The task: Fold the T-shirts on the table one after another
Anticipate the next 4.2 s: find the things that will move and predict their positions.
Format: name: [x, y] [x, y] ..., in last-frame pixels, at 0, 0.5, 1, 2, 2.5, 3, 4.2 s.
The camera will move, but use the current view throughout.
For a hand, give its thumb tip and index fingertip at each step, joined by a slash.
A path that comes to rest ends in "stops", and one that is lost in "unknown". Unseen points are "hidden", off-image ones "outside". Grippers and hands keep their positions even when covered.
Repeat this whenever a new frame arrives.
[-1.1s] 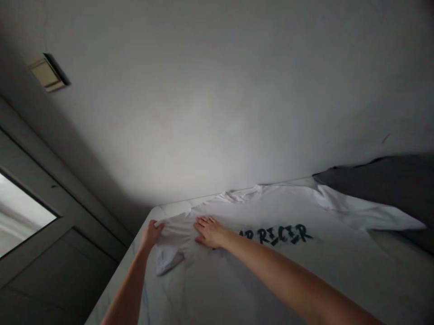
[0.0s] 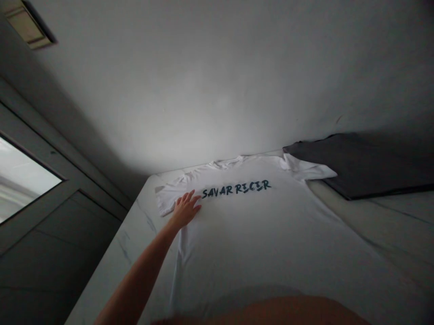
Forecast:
white T-shirt with teal lettering: [251, 235] [251, 235] [251, 235] [247, 226] [247, 226] [262, 196] [244, 187]
left hand: [199, 206]/[200, 196] [193, 210]/[195, 198] [178, 268]/[176, 267] unknown

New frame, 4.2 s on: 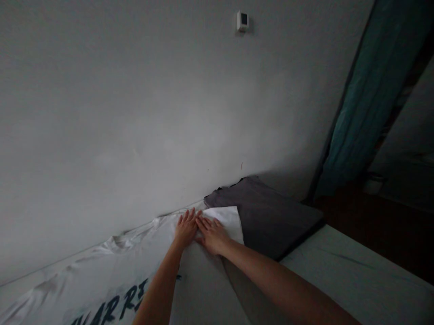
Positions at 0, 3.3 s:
white T-shirt with teal lettering: [136, 302] outside
left hand: [196, 224]/[200, 212] [95, 291]/[101, 268]
right hand: [196, 237]/[197, 220] outside/[128, 321]

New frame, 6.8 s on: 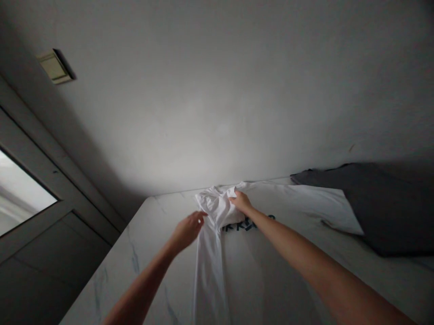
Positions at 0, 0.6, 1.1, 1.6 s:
white T-shirt with teal lettering: [254, 262] [254, 250] [256, 251] [259, 263]
left hand: [200, 224]/[208, 219] [203, 191]/[202, 192] [207, 194]/[206, 194] [215, 218]/[217, 209]

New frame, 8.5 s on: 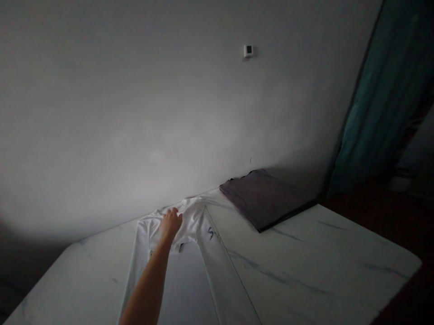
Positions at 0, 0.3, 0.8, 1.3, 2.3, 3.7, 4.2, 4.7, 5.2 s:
white T-shirt with teal lettering: [184, 280] [184, 266] [186, 259] [186, 264] [184, 268] [185, 262] [183, 266] [186, 289] [186, 289]
left hand: [180, 215]/[178, 212] [185, 209]/[188, 208] [190, 207]/[189, 204] [172, 221]/[171, 215] unknown

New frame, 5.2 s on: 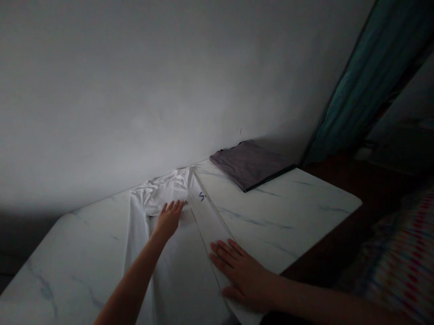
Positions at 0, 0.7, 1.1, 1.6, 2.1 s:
white T-shirt with teal lettering: [180, 248] [178, 257] stops
left hand: [173, 215]/[185, 203] [245, 324]/[248, 312] [246, 323]/[245, 318] [239, 320]/[241, 315] [235, 321]/[244, 318]
right hand: [222, 298]/[209, 257] [262, 317]/[257, 321] [270, 309]/[266, 315] [273, 318]/outside [269, 320]/[268, 301]

